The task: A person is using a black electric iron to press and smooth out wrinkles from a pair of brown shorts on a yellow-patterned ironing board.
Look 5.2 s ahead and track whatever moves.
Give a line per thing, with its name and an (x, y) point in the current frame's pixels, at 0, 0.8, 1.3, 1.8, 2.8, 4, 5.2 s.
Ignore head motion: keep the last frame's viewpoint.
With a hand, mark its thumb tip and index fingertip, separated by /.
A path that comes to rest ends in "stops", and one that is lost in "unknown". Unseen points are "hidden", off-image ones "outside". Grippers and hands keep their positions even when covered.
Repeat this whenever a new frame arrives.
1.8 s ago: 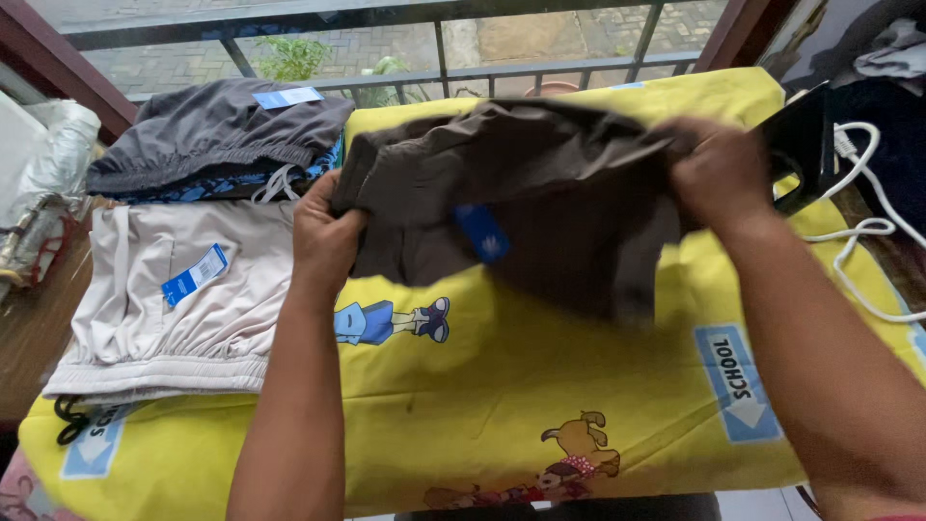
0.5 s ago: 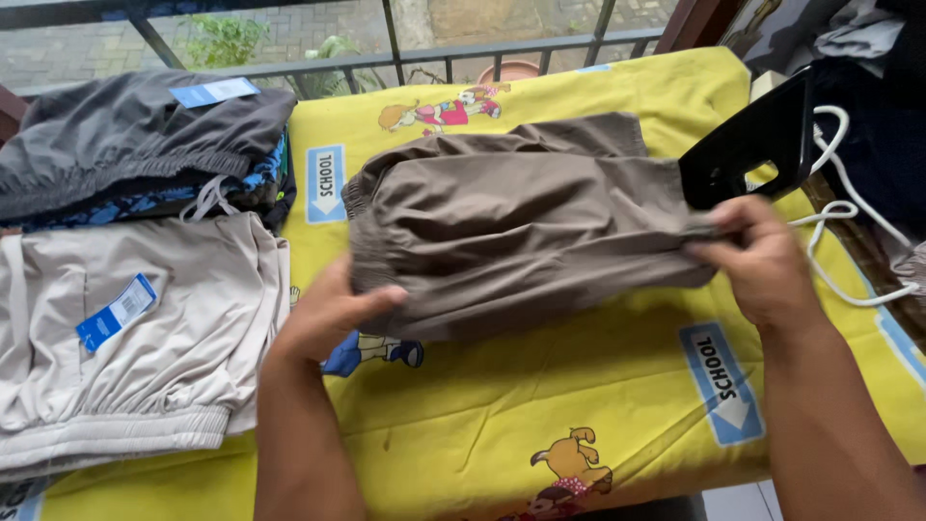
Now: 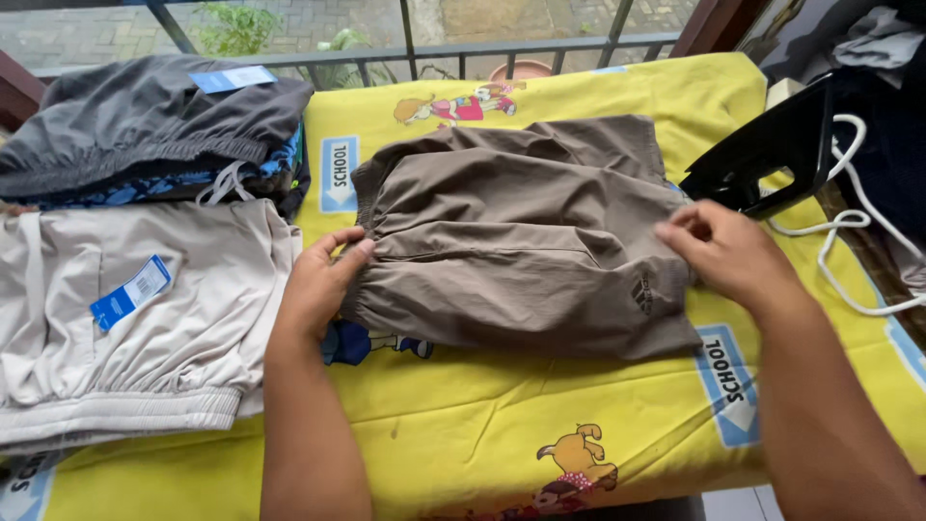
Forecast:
brown shorts: (518, 243) (518, 211) (506, 221) (549, 83) (530, 234) (517, 249) (532, 265)
left hand: (371, 244)/(369, 234) (319, 222)/(299, 187) (344, 221)/(329, 184) (301, 128)/(270, 97) (388, 287)/(380, 236) (293, 294)/(291, 227) (423, 281)/(398, 281)
right hand: (659, 231)/(668, 239) (755, 144)/(757, 156) (631, 205)/(620, 179) outside/(903, 44) (657, 188)/(673, 178) (722, 256)/(691, 252) (656, 232)/(666, 219)

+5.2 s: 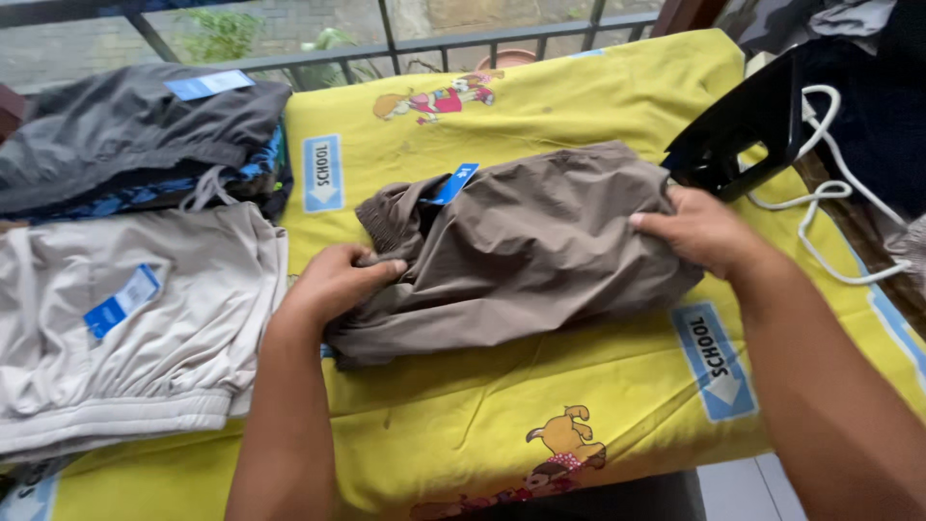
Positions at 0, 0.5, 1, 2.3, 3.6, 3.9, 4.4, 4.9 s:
brown shorts: (514, 253) (595, 226) (542, 150) (521, 218) (521, 248) (521, 241) (520, 239) (510, 241)
left hand: (405, 274)/(383, 275) (465, 345)/(402, 248) (339, 191)/(294, 123) (408, 305)/(416, 301) (380, 151)/(364, 154) (467, 207)/(463, 177) (536, 134)/(528, 121) (605, 151)/(594, 147)
right hand: (635, 215)/(646, 202) (753, 116)/(765, 63) (748, 78)/(777, 29) (687, 235)/(700, 211) (678, 250)/(683, 219) (677, 247)/(681, 216) (686, 258)/(701, 193) (685, 251)/(705, 202)

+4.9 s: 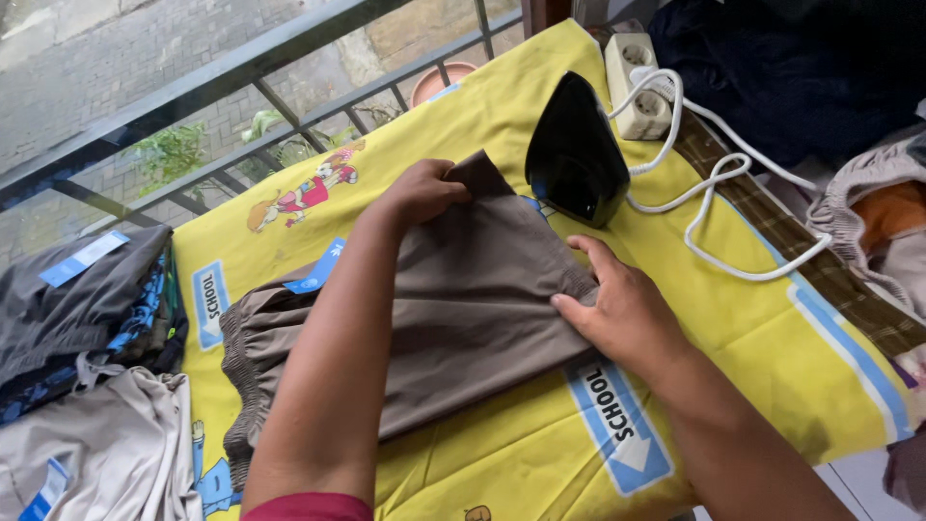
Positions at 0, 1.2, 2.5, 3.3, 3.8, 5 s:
brown shorts: (420, 307) (408, 308) (389, 327) stops
black electric iron: (576, 153) (576, 153) (576, 153) (571, 155) (486, 325) (554, 265)
left hand: (470, 198)/(466, 191) (537, 359)/(538, 305) (447, 409)/(414, 325) (487, 460)/(479, 365) (455, 402)/(417, 327) (455, 400)/(417, 324)
right hand: (555, 301)/(568, 237) (591, 284)/(592, 252) (439, 309)/(447, 241) (580, 177)/(597, 179) (438, 297)/(477, 284) (503, 228)/(549, 219)

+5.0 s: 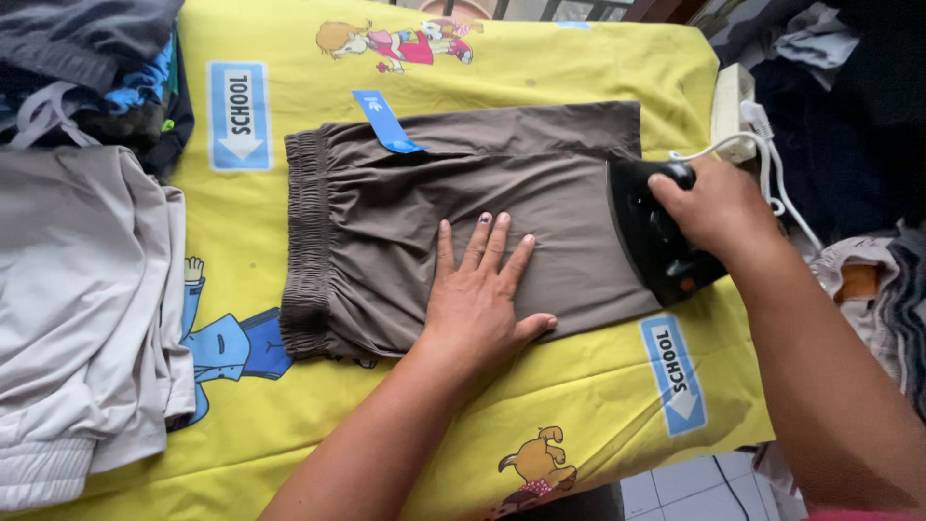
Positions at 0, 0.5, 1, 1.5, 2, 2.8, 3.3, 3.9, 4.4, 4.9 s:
black electric iron: (663, 232) (664, 245) (620, 227) (544, 156) (600, 153) (645, 231) (561, 231) (503, 290) (439, 300) (432, 316)
left hand: (558, 321)/(532, 237) (558, 325)/(531, 242) (558, 333)/(530, 237) (561, 332)/(530, 234) (560, 328)/(528, 234) (561, 326)/(529, 233) (444, 303)/(400, 226) (333, 306)/(253, 260) (303, 331)/(276, 262) (298, 323)/(293, 301)
right hand: (654, 179)/(681, 189) (653, 201)/(674, 199) (600, 201)/(625, 180) (510, 121)/(552, 114) (573, 96)/(614, 104) (625, 175)/(657, 197) (537, 205)/(565, 192) (471, 284)/(515, 270) (400, 293)/(449, 264) (405, 314)/(458, 289)

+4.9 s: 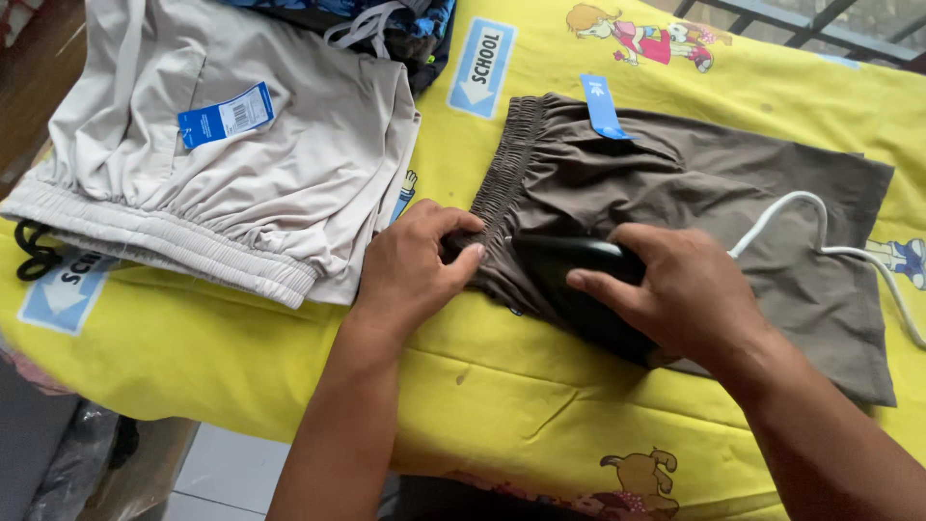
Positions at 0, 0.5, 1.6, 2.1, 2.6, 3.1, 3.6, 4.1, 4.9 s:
black electric iron: (593, 292) (566, 267) (568, 260) (546, 245) (530, 240) (618, 271) (627, 205) (579, 178) (731, 223)
left hand: (479, 251)/(481, 231) (471, 244)/(461, 180) (442, 265)/(475, 259) (470, 268)/(447, 224) (470, 274)/(450, 231) (543, 242)/(555, 153) (578, 283)/(528, 152) (580, 281)/(522, 155) (581, 279)/(526, 161)
right hand: (574, 279)/(631, 277) (536, 238)/(592, 234) (543, 233)/(576, 237) (500, 185)/(547, 208) (501, 216)/(545, 197) (588, 251)/(627, 234) (597, 192)/(650, 177) (547, 137)/(595, 135) (732, 178)/(770, 207)

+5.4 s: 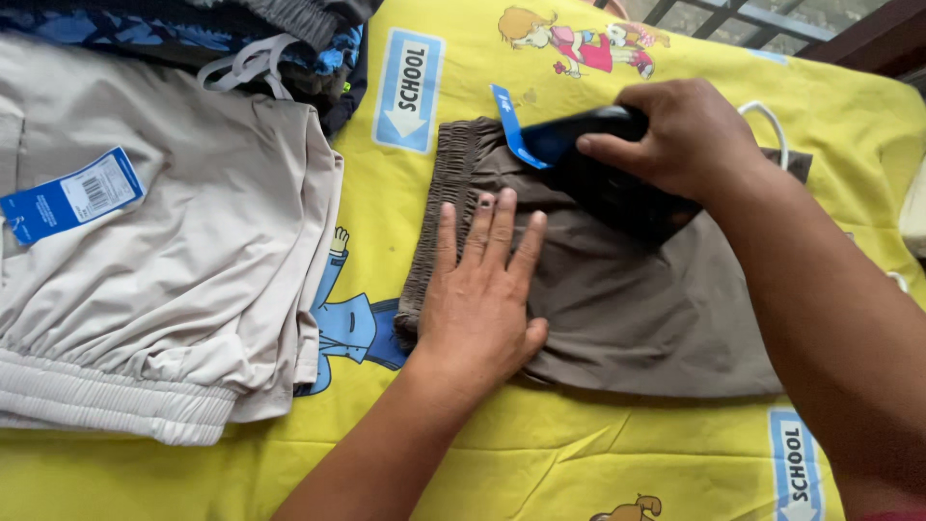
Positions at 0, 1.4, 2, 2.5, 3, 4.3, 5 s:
black electric iron: (615, 171) (831, 317) (803, 346) (678, 336) (607, 377) (680, 332) (735, 322)
left hand: (544, 325)/(542, 213) (560, 328)/(544, 232) (567, 334)/(546, 229) (556, 368)/(535, 230) (547, 289)/(519, 200) (585, 369)/(579, 274) (581, 369)/(577, 277)
right hand: (584, 143)/(634, 141) (822, 260)/(850, 282) (780, 313)/(833, 331) (643, 304)/(713, 312) (605, 396)/(654, 395) (652, 309)/(706, 293) (709, 284)/(759, 292)

